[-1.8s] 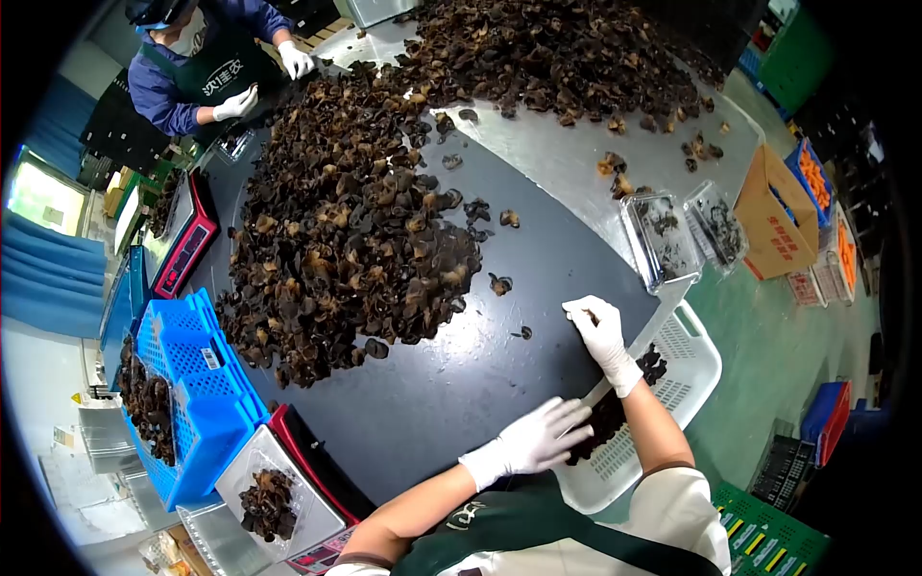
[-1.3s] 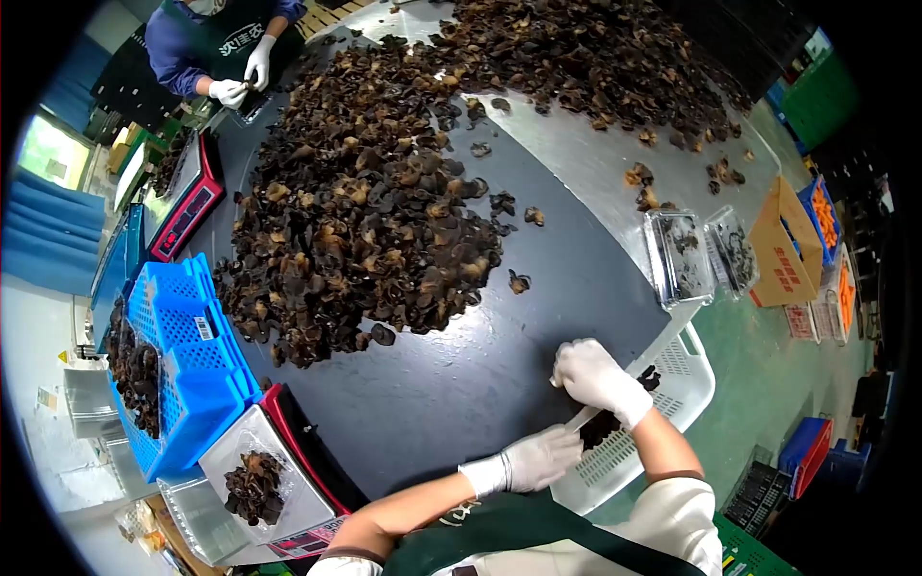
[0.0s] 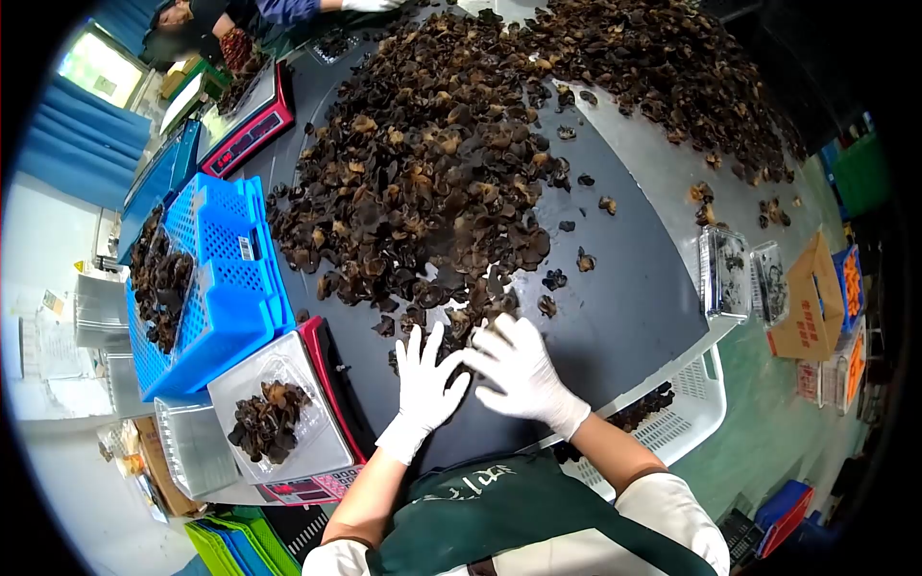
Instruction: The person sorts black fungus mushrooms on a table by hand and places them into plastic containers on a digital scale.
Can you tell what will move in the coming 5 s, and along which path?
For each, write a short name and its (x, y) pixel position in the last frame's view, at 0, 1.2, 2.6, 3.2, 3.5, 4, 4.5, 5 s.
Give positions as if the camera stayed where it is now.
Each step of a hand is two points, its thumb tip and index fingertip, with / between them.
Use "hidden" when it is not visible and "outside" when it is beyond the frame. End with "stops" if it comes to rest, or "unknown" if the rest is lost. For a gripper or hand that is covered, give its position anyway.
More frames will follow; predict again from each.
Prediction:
bunch of black fungus mushrooms: (458, 320) (462, 386) stops
left hand: (463, 376)/(460, 352) (407, 375)/(400, 357) (438, 408)/(422, 379) (400, 396)/(391, 377) (411, 393)/(403, 374) (395, 397)/(388, 379) (401, 395)/(383, 370) (394, 403)/(381, 381)
right hand: (482, 389)/(472, 354) (501, 281)/(499, 272) (483, 343)/(487, 327) (598, 398)/(574, 394) (526, 331)/(522, 328) (570, 366)/(576, 363) (526, 435)/(524, 419) (544, 445)/(551, 420)

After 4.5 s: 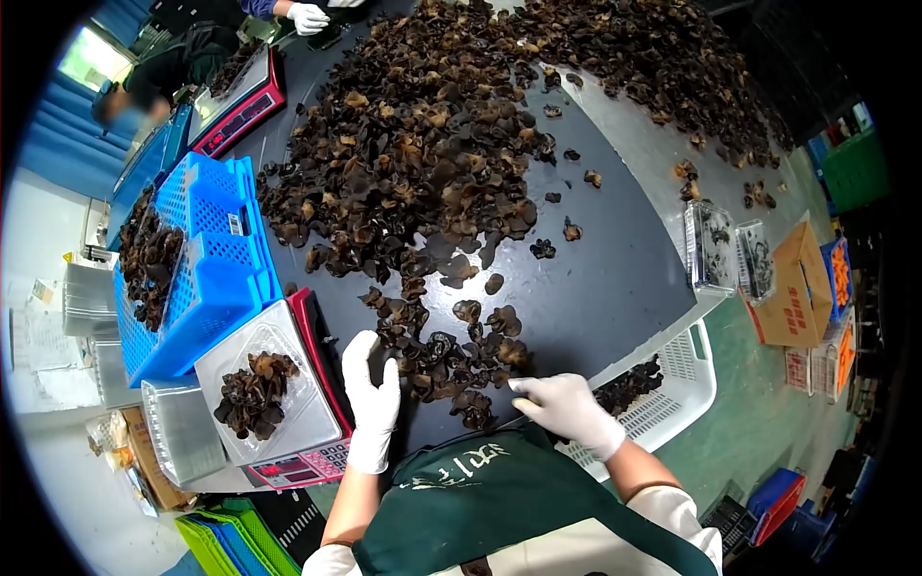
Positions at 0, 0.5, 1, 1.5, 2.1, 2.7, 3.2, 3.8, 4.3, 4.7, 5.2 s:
right hand: (518, 402)/(515, 385) (536, 410)/(542, 386) (552, 391)/(552, 381) (455, 418)/(434, 388) (472, 399)/(461, 368) (453, 362)/(443, 333) (526, 326)/(522, 317) (454, 309)/(449, 302) (446, 309)/(454, 312) (430, 336)/(427, 324) (447, 353)/(450, 347)

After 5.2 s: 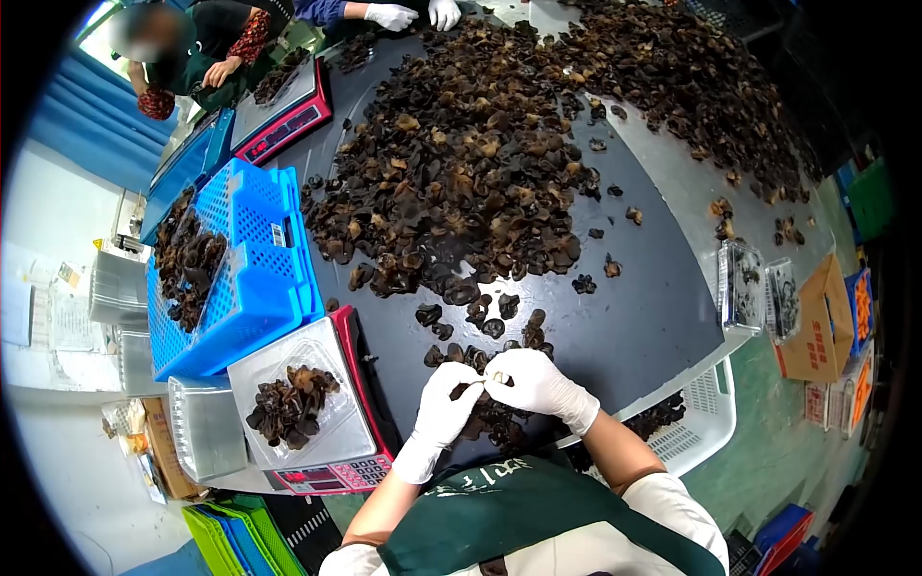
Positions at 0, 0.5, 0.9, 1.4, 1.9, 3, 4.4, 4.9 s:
bunch of black fungus mushrooms: (493, 410) (493, 410) (493, 410) (493, 410) (493, 410) (493, 410) (474, 394) (459, 383)
left hand: (478, 386)/(475, 379) (481, 408)/(477, 384) (456, 315)/(461, 300) (484, 371)/(488, 351) (424, 352)/(418, 332) (455, 316)/(456, 299) (440, 395)/(427, 364) (471, 404)/(462, 377)
right hand: (488, 381)/(491, 376) (467, 312)/(479, 308) (534, 343)/(527, 340) (522, 313)/(522, 308) (514, 291)/(512, 288) (525, 337)/(519, 332) (506, 410)/(496, 365) (491, 394)/(472, 361)

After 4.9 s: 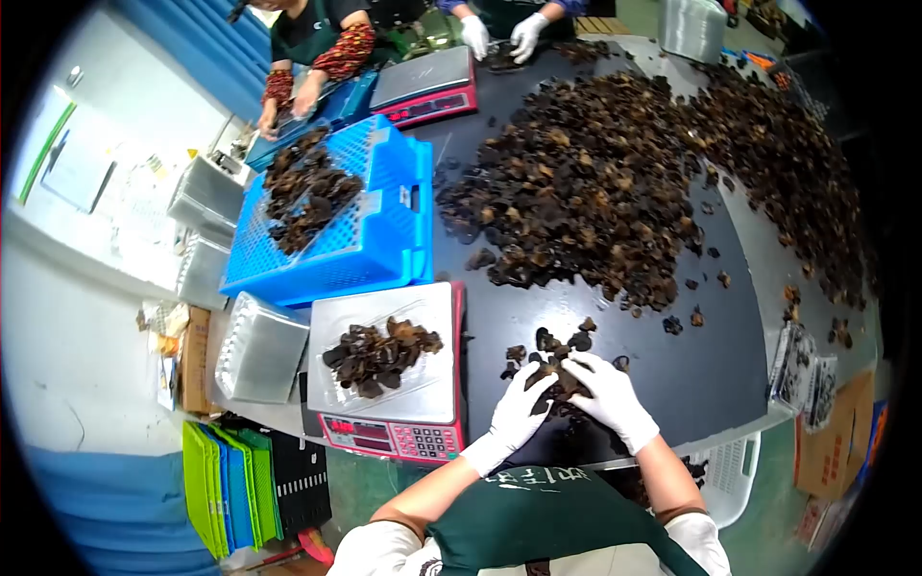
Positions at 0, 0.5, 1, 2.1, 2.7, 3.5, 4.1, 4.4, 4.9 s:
clear plastic container: (380, 356) (380, 356) (380, 356) (380, 356) (380, 356) (380, 356) (384, 352) (351, 281) (339, 244)
left hand: (549, 404)/(553, 375) (406, 361)/(404, 348) (398, 385)/(368, 326) (449, 376)/(432, 319) (446, 371)/(433, 326) (308, 394)/(292, 374) (337, 387)/(332, 374) (310, 328)/(303, 316) (305, 293)/(302, 284)
right hand: (572, 398)/(567, 362) (562, 397)/(566, 351) (552, 362)/(551, 351) (449, 345)/(444, 329) (512, 355)/(502, 350) (491, 418)/(487, 402) (454, 355)/(448, 323) (414, 266)/(412, 242) (393, 211)/(392, 207)

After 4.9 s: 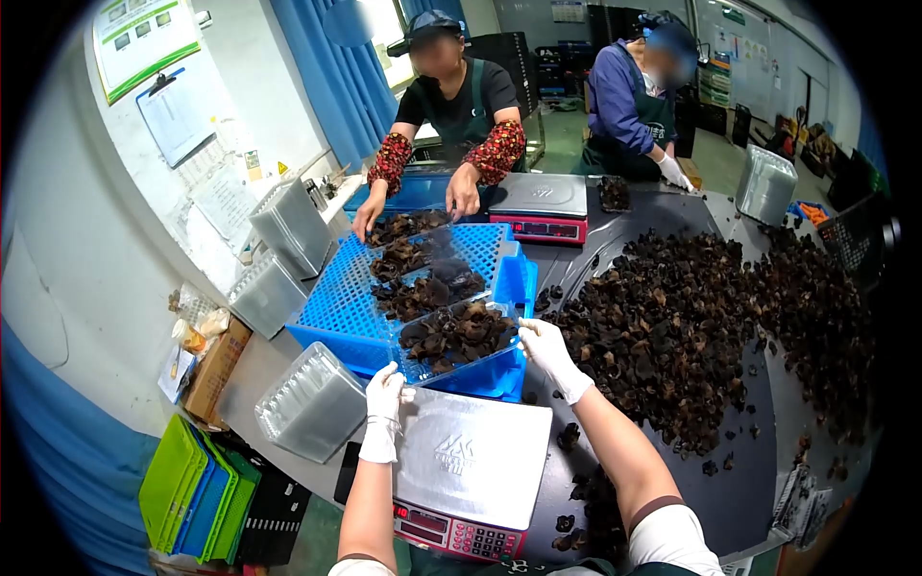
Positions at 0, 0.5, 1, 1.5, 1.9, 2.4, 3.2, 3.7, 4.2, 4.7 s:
clear plastic container: (455, 341) (450, 339) (438, 298) stops
clear plastic container: hidden hidden hidden (331, 404) (315, 401) (468, 455) stops
bunch of black fungus mushrooms: (596, 511) (596, 511) (596, 511) (596, 511) (596, 511) (596, 511) (596, 511) (668, 497) (652, 491) (655, 475)
left hand: (399, 373)/(394, 362) (388, 375)/(383, 364) (388, 350)/(379, 340) (301, 408)/(300, 399) (287, 387)/(287, 392) (428, 480)/(432, 477) (571, 564)/(570, 503) (618, 540)/(629, 477) (618, 509)/(619, 494) (472, 469)/(476, 457)
right hand: (518, 329)/(514, 323) (514, 343)/(515, 326) (491, 307)/(487, 296) (671, 436)/(665, 425) (691, 502)/(688, 493) (588, 469)/(588, 452) (667, 506)/(682, 473) (627, 526)/(639, 475) (635, 505)/(633, 494) (648, 465)/(627, 465)

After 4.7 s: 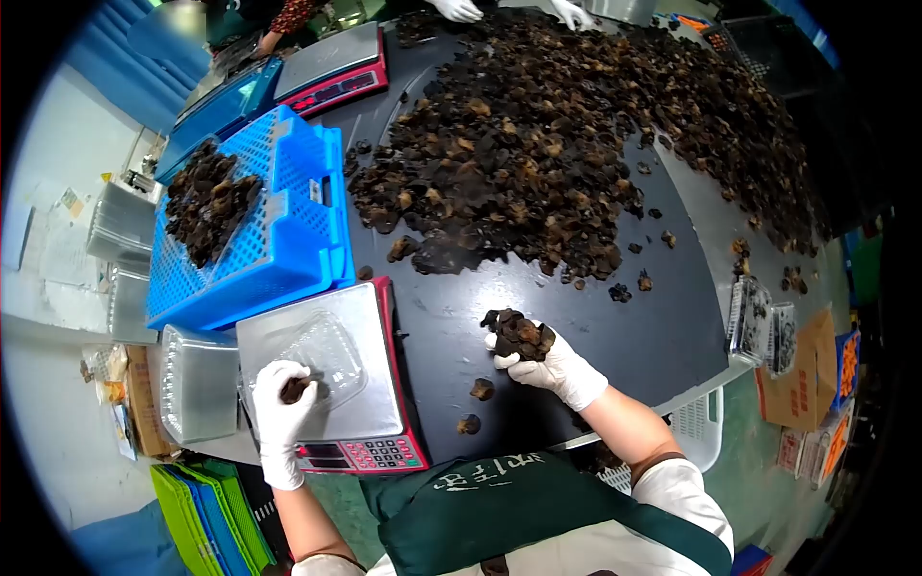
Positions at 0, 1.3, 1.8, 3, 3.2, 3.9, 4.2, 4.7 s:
bunch of black fungus mushrooms: (519, 337) (308, 368) stops
small handful of black fungus pieces: (480, 403) (480, 403) (477, 397) (524, 412) (515, 418) (284, 369) hidden hidden
left hand: (313, 389)/(306, 376) (267, 409)/(246, 388) (480, 387)/(488, 378) (516, 406)/(526, 378) (504, 422)/(515, 380) (278, 377)/(264, 355) (221, 407)/(229, 372) (474, 420)/(466, 385)
right hand: (520, 317)/(492, 323) (558, 336)/(549, 326) (564, 363)/(560, 352) (584, 400)/(588, 382) (563, 393)/(557, 380) (313, 400)/(280, 360) (349, 382)/(330, 330) (549, 426)/(558, 425)

